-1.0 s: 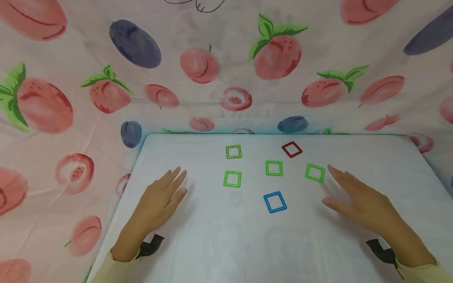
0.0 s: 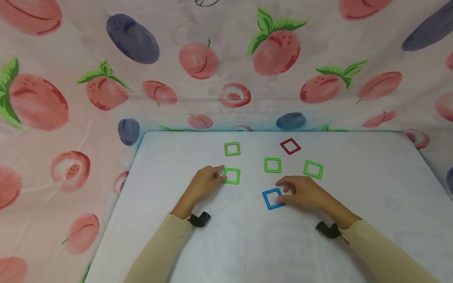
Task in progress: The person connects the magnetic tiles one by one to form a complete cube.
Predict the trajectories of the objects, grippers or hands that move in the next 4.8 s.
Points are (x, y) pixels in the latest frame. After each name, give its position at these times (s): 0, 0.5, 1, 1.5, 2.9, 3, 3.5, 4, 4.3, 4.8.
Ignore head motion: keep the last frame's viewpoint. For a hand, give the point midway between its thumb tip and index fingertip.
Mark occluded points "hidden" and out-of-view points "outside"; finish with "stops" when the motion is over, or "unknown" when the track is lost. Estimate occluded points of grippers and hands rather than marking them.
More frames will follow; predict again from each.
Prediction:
green square magnetic tile: (231, 176) (236, 180) (237, 183) (239, 184) (243, 185) (243, 185) (249, 189) stops
blue square magnetic tile: (273, 198) (274, 198) (279, 196) (278, 188) (268, 181) stops
left hand: (227, 171) (236, 173) (236, 180) (237, 180) (242, 182) (243, 183) (249, 186) stops
right hand: (278, 193) (278, 198) (283, 193) (283, 187) (270, 184) stops

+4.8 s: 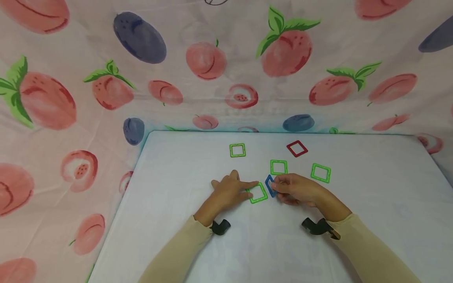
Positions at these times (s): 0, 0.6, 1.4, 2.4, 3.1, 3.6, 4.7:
blue square magnetic tile: (271, 186) (269, 185) (267, 187) (263, 187) stops
right hand: (274, 189) (273, 188) (269, 189) (270, 188) (270, 187) (268, 185) (273, 178)

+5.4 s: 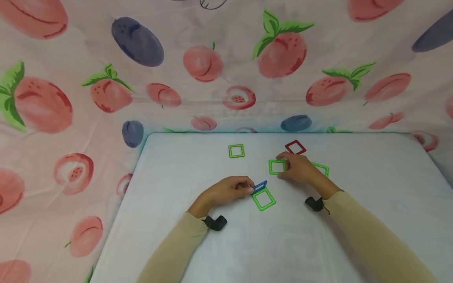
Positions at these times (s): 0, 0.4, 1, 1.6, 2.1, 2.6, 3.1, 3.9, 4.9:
blue square magnetic tile: (259, 187) (260, 187) (258, 188) (258, 187) (258, 188) (258, 189) (258, 187) (256, 188) (251, 193)
green square magnetic tile: (277, 167) (279, 169) (280, 176) (276, 184) (271, 188) (270, 189) (269, 188) (267, 185) (260, 184)
right hand: (278, 166) (281, 171) (281, 177) (278, 186) (273, 189) (272, 190) (276, 192) (275, 186) (265, 183)

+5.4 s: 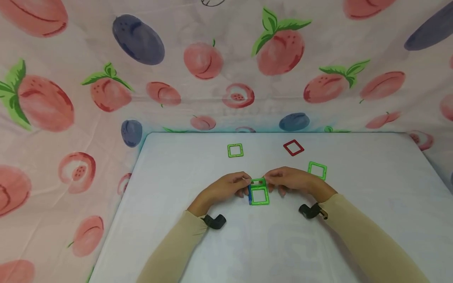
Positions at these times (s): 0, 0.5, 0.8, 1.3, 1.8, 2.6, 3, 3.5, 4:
green square magnetic tile: (317, 171) (317, 171) (317, 171) (317, 171) (317, 171) (317, 171) (317, 172) (310, 174) (290, 180)
right hand: (264, 181) (263, 183) (263, 183) (265, 180) (265, 178) (314, 162) (317, 169) (313, 173) (292, 180)

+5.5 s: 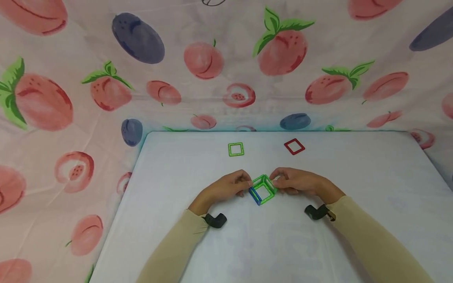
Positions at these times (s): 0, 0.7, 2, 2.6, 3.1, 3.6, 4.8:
right hand: (272, 184) (270, 185) (273, 183) (276, 184) (270, 199) (268, 200) (241, 149)

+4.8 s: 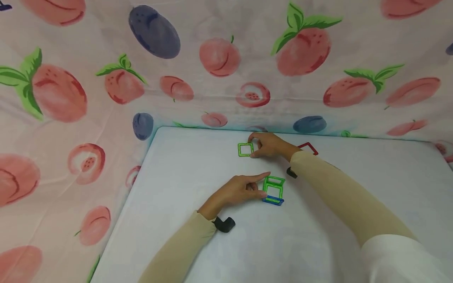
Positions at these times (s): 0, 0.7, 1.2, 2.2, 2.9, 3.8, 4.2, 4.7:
green square magnetic tile: (246, 149) (256, 149) (290, 168) (287, 191) stops
right hand: (251, 150) (262, 149) (292, 164) (288, 190) stops

